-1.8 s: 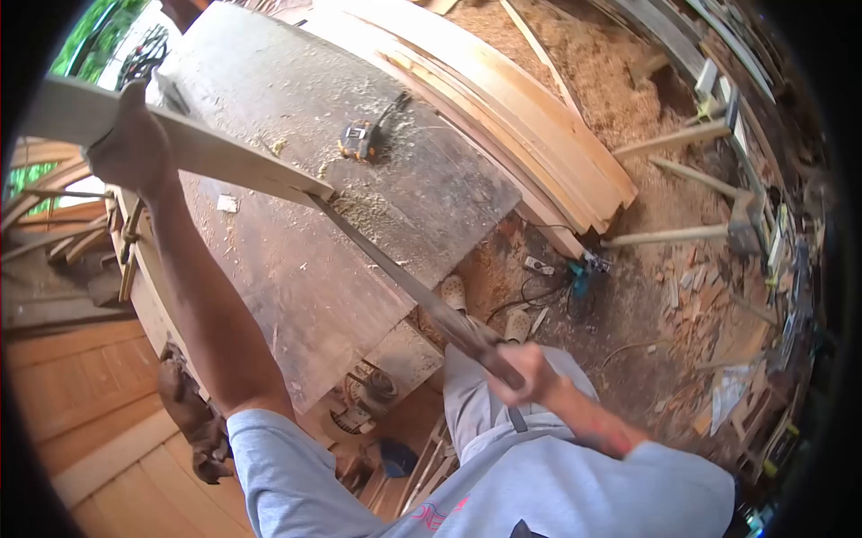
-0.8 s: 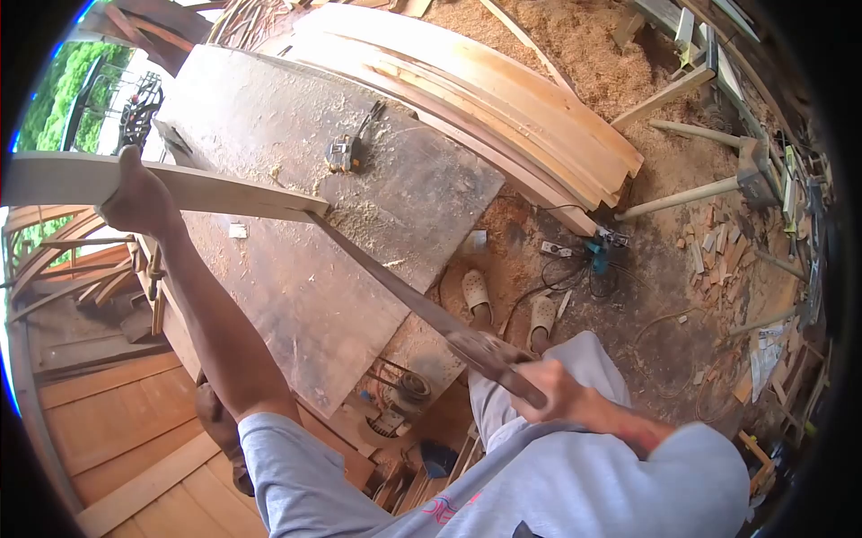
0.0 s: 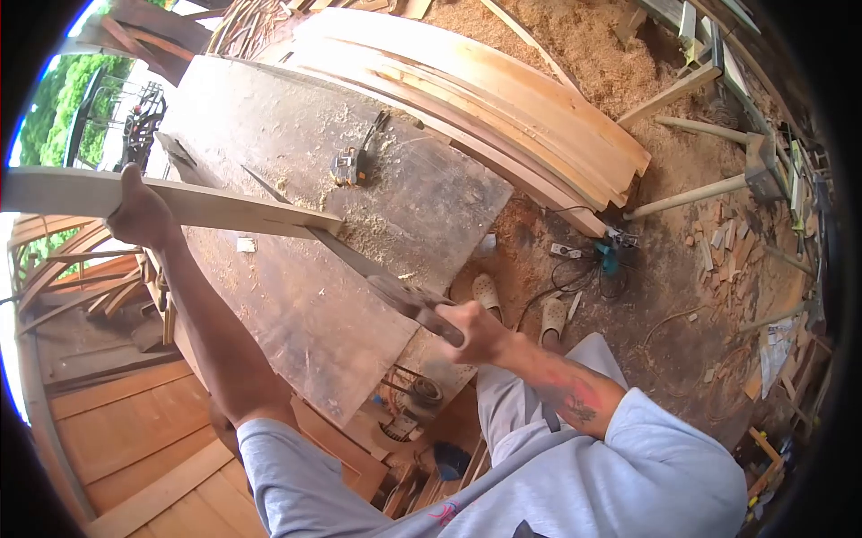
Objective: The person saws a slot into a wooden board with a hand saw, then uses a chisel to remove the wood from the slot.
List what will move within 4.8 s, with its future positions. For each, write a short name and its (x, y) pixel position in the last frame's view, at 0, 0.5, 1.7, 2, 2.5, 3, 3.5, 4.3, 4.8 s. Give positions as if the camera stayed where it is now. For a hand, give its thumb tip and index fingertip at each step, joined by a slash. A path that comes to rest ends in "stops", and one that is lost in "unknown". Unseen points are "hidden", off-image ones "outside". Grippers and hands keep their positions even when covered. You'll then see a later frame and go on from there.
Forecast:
hand saw with wooden handle: (364, 268) (429, 295) (501, 349) (446, 306) (441, 306) (422, 292) (417, 290) (473, 337) (480, 333)
pale wooden board with slot cuts: (178, 203) (191, 263) (271, 261) (274, 255) (276, 261) (270, 262) (262, 257) (229, 223) (243, 246)
left hand: (137, 159)/(133, 173) (143, 221)/(147, 229) (180, 221)/(146, 221) (106, 243)/(128, 206) (150, 244)/(156, 213) (157, 251)/(155, 218) (157, 230)/(166, 213) (135, 197)/(137, 180) (146, 191)/(154, 175)
right hand: (445, 340)/(450, 330) (517, 363)/(529, 357) (590, 422)/(588, 419) (507, 358)/(513, 355) (513, 369)/(516, 366) (492, 357)/(497, 353) (490, 353)/(496, 348) (569, 421)/(568, 415) (556, 419)/(557, 418)

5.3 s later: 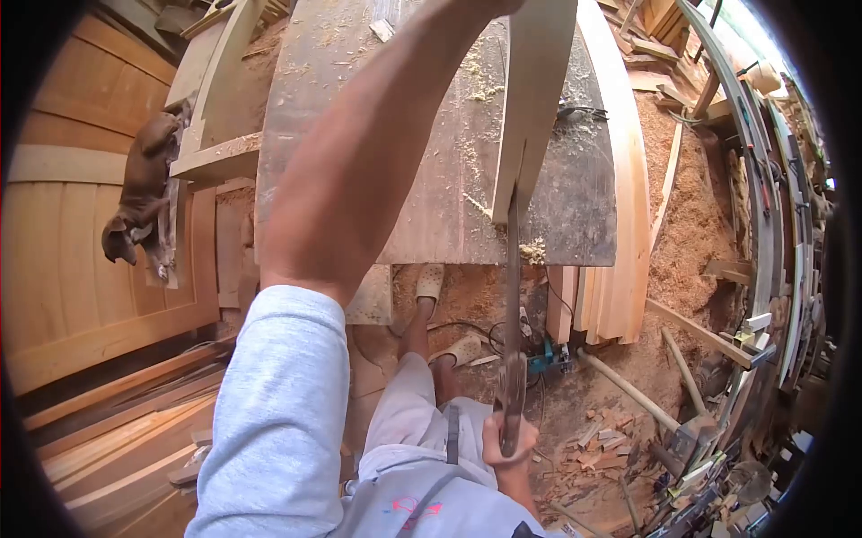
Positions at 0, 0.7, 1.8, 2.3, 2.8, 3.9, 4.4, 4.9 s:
hand saw with wooden handle: (513, 309) (520, 305) hidden hidden (516, 352) (519, 351) (549, 419) (590, 521)
pale wooden board with slot cuts: (541, 47) (643, 17) hidden hidden (601, 140) (622, 110) (626, 56) (616, 49)
left hand: outside (688, 31)/(682, 45) unknown
right hand: (490, 416)/(492, 418) (508, 398)/(514, 400) unknown

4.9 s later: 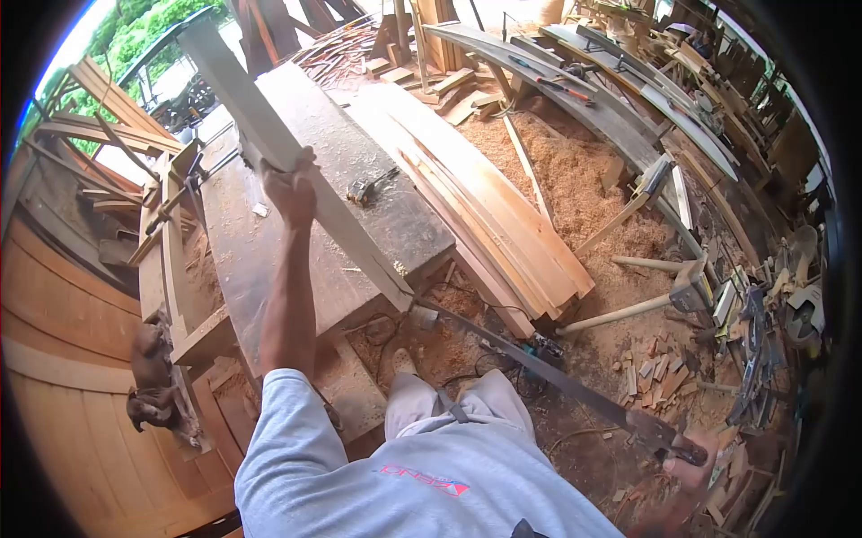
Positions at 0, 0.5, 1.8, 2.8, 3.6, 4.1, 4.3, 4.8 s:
hand saw with wooden handle: (572, 387) (562, 356) (588, 261) (476, 353) (450, 336) (402, 340) (359, 301) (382, 328)
pale wooden board with slot cuts: (296, 168) (241, 179) (222, 163) (225, 172) (228, 175) (233, 183) (244, 191) (256, 207)
left hand: (307, 144)/(288, 142) (226, 134)/(213, 133) (243, 151)/(192, 158) (232, 151)/(215, 154) (238, 151)/(215, 153) (231, 147)/(211, 152) (235, 150)/(215, 151) (237, 154)/(211, 159)
right hand: (674, 456)/(679, 447) (675, 411)/(687, 382) (659, 351)/(658, 336) (576, 420)/(585, 403) (556, 410)/(567, 390) (483, 416)/(489, 410) (395, 336)/(400, 339) (420, 371)/(427, 374)

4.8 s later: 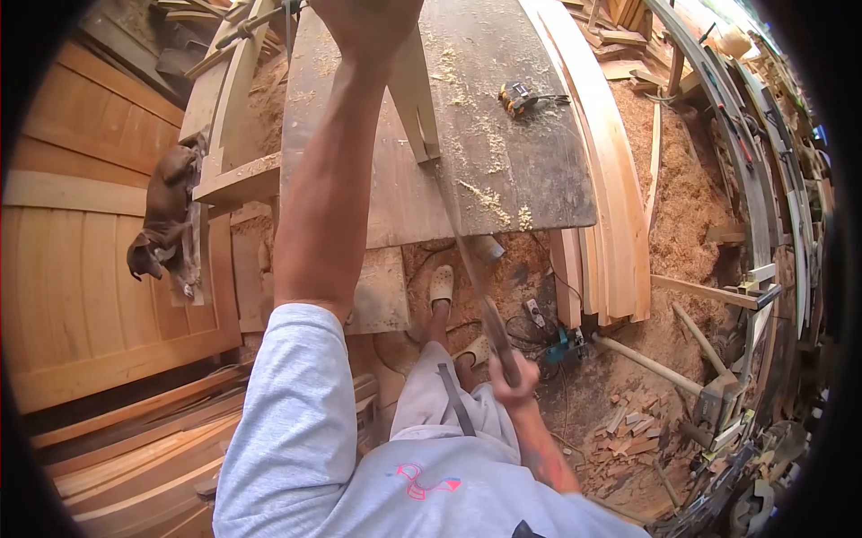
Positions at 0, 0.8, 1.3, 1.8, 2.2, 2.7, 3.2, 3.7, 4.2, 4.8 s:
hand saw with wooden handle: (475, 280) (489, 293) (482, 290) (472, 261) (451, 204) (450, 226) (476, 271) (484, 320) (498, 330) (674, 375)
pale wooden board with slot cuts: (401, 54) (395, 49) (388, 38) (391, 34) (399, 36) (394, 36) (385, 34) (376, 21) (378, 35) (270, 80)
left hand: outside outside outside outside outside outside outside outside outside (242, 35)/(242, 46)
right hand: (493, 353)/(498, 360) (509, 375)/(513, 382) (504, 374)/(506, 375) (490, 343)/(495, 338) (468, 288)/(476, 285) (469, 307)/(475, 298) (494, 359)/(499, 357) (511, 418)/(512, 419) (519, 427)/(524, 427) (606, 509)/(599, 507)

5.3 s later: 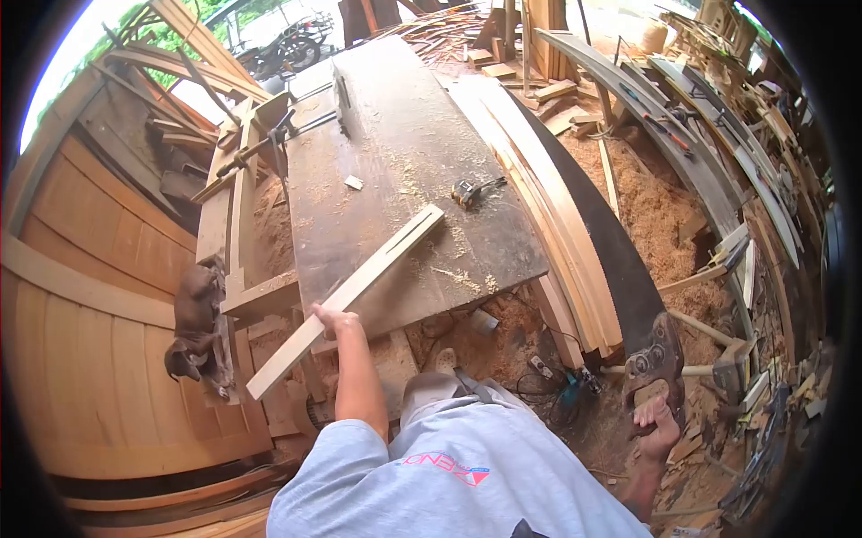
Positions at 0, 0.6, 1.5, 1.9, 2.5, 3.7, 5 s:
hand saw with wooden handle: (625, 276) (624, 282) (577, 337) (595, 381) (596, 463) (600, 487) (542, 385)
pale wooden board with slot cuts: (347, 295) (406, 277) (421, 273) (431, 283) (438, 291) (439, 283) (444, 282)
left hand: (312, 303)/(325, 314) (420, 255)/(397, 246) (417, 237)/(402, 231) (413, 214)/(403, 214) (413, 187)/(389, 158) (427, 153)/(404, 149) (430, 153)/(414, 153)
right hand: (661, 397)/(651, 405) (648, 409)/(643, 408) (623, 445)/(624, 449) (618, 482)/(626, 479) outside outside (558, 491)/(580, 467)

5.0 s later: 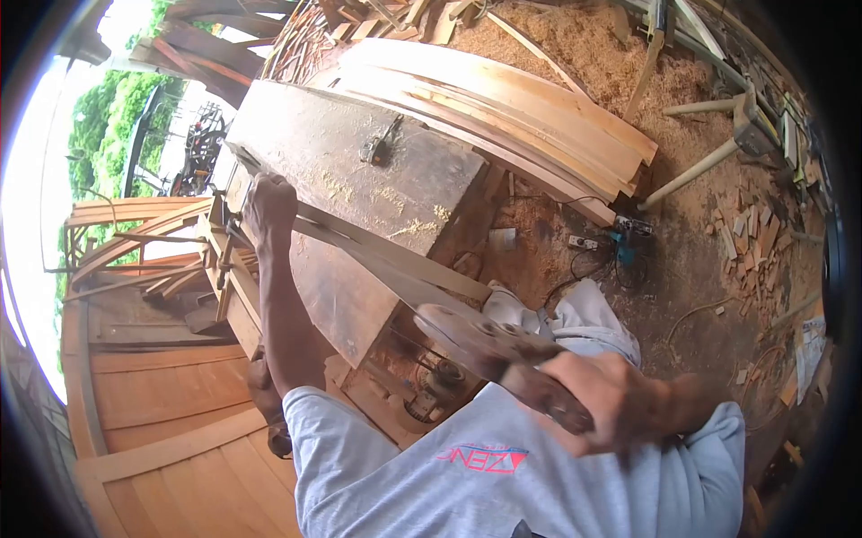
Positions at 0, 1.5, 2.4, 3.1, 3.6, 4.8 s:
hand saw with wooden handle: (431, 304) (371, 216) (531, 239) (568, 273) (390, 208) (409, 218)
pale wooden board with slot cuts: (374, 250) (377, 236) (391, 227) (392, 229) (390, 225) (391, 221)
left hand: (274, 175)/(272, 182) (290, 169)/(283, 175) (300, 156)/(298, 166) (297, 163)/(292, 172) (305, 151)/(299, 160) (314, 146)/(308, 155)
right hand: (542, 411)/(544, 375) (435, 269)/(444, 253) (636, 313)/(653, 281) (690, 348)/(710, 321) (454, 250)/(458, 238) (469, 253)/(470, 239)

